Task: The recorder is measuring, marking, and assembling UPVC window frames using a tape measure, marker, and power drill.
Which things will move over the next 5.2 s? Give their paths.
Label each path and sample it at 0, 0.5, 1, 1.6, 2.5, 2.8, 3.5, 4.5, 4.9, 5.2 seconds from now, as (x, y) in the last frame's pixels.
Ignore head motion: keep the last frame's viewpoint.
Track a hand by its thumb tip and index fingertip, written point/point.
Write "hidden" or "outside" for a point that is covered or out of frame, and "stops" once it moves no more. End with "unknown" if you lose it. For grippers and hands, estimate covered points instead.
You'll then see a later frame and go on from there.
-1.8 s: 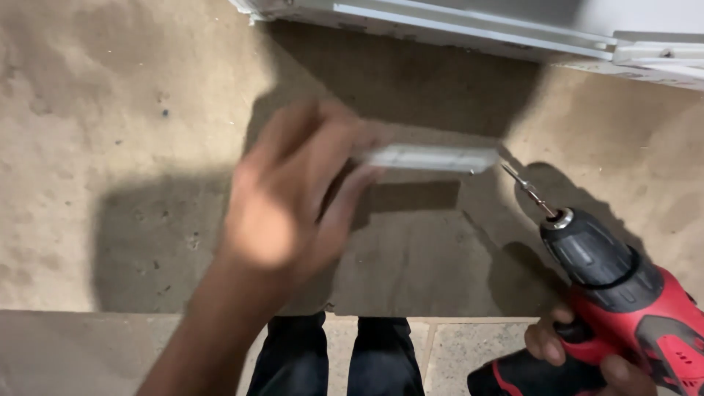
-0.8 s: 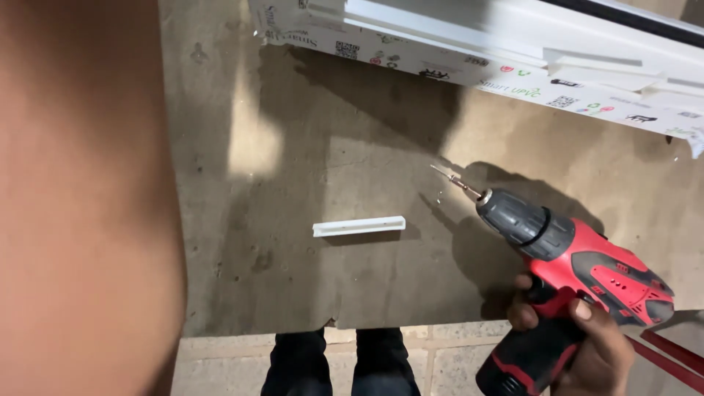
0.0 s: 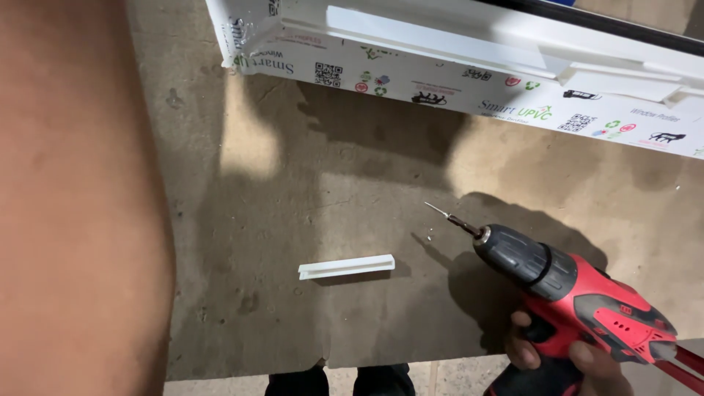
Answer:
red and black cordless drill: (572, 303) (567, 307) (631, 346) outside outside stops
short white plastic channel piece: (347, 267) (347, 267) (347, 267) (347, 267) (484, 270) hidden hidden outside stops
small white UPVC window frame: (462, 66) hidden hidden outside outside outside (236, 135) (261, 166) stops
right hand: (580, 349)/(554, 278) (573, 348)/(557, 279) (640, 361)/(599, 310) outside (518, 294)/(524, 274) unknown

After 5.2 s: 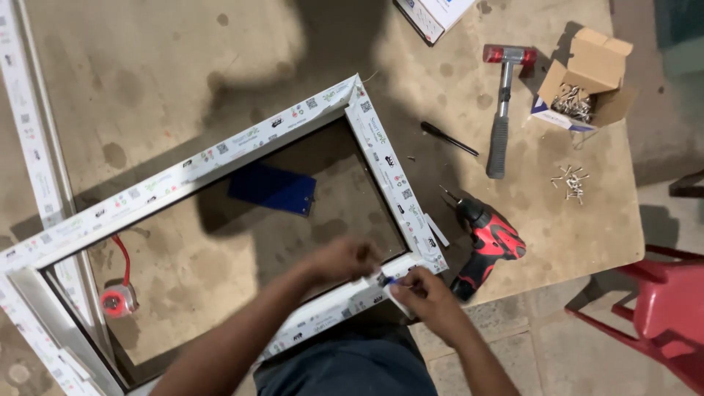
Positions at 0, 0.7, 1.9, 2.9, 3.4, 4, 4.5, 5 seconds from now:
white and blue tape measure: (400, 294) (413, 221) (404, 179) (404, 183) (405, 181) (396, 235) (252, 356) outside
left hand: (377, 271)/(378, 261) (342, 136)/(337, 136) (350, 104)/(349, 82) (355, 104)/(349, 86) (359, 101)/(350, 85) (320, 115)/(310, 88) (237, 341)/(261, 330) outside
right hand: (395, 291)/(405, 291) (410, 244)/(418, 245) (403, 206)/(411, 209) (404, 210)/(409, 207) (404, 208)/(409, 205) (393, 216)/(399, 214) (243, 317)/(247, 317) (121, 354)/(130, 351)

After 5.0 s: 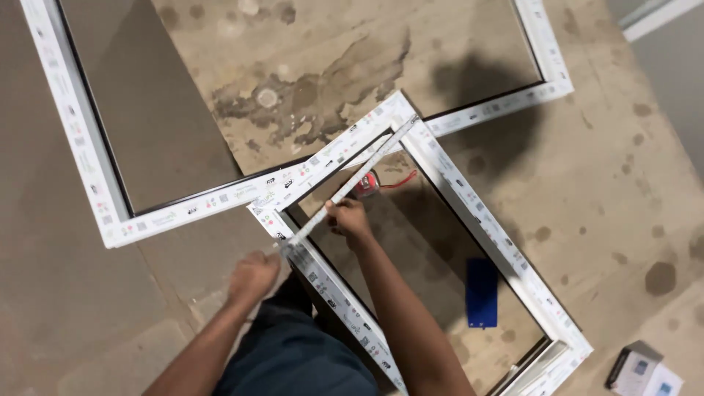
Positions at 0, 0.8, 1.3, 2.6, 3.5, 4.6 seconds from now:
small white UPVC window frame: (424, 270) (393, 242) (370, 219) (361, 182) (355, 158) (420, 281)
white and blue tape measure: (267, 259) (243, 215) (233, 155) (242, 147) (244, 147) (291, 249)
left hand: (278, 261)/(274, 263) (257, 220)/(248, 230) (242, 174)/(229, 183) (251, 174)/(227, 182) (253, 180)/(220, 189) (307, 240)/(281, 247)
right hand: (327, 204)/(329, 210) (398, 106)/(416, 94) (412, 98)/(421, 87) (392, 103)/(420, 80) (398, 109)/(423, 83) (520, 376)/(530, 395)

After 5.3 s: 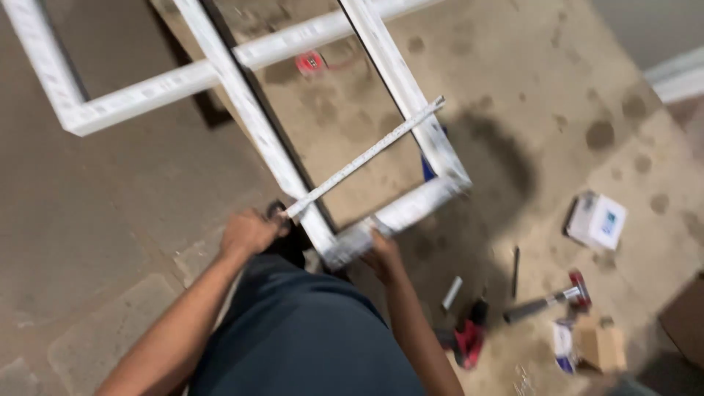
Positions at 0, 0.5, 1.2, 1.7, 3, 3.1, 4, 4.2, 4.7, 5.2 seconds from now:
small white UPVC window frame: (324, 99) (378, 220) stops
white and blue tape measure: (271, 218) (286, 240) (316, 268) (319, 269) (321, 270) (323, 269) (298, 316) (293, 326) (301, 316) (304, 311)
left hand: (287, 221)/(269, 234) (310, 238)/(287, 241) (331, 263)/(308, 273) (331, 266)/(309, 277) (330, 270)/(304, 280) (329, 273)/(302, 282) (263, 374)/(254, 376) (255, 385)/(247, 395) (263, 375)/(258, 380) (270, 368)/(262, 369)
right hand: (375, 227)/(369, 232) (455, 179)/(462, 178) (432, 199)/(459, 177) (418, 209)/(466, 178) (421, 211)/(465, 177) (421, 212)/(465, 178) (424, 221)/(440, 191) (423, 219)/(442, 188) (424, 221)/(442, 190) (417, 223)/(437, 188)

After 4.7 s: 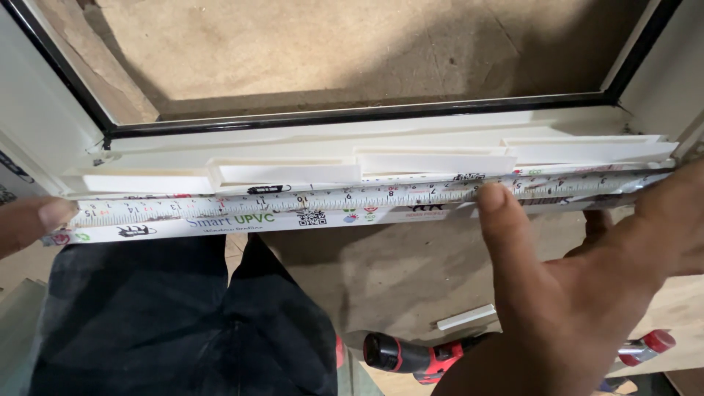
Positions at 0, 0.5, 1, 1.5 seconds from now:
left hand: (89, 207)/(97, 198) (90, 211)/(100, 192) (82, 216)/(88, 209) (94, 200)/(94, 192)
right hand: (491, 206)/(668, 159) (468, 200)/(669, 146) (465, 198)/(666, 156) (461, 197)/(689, 161)

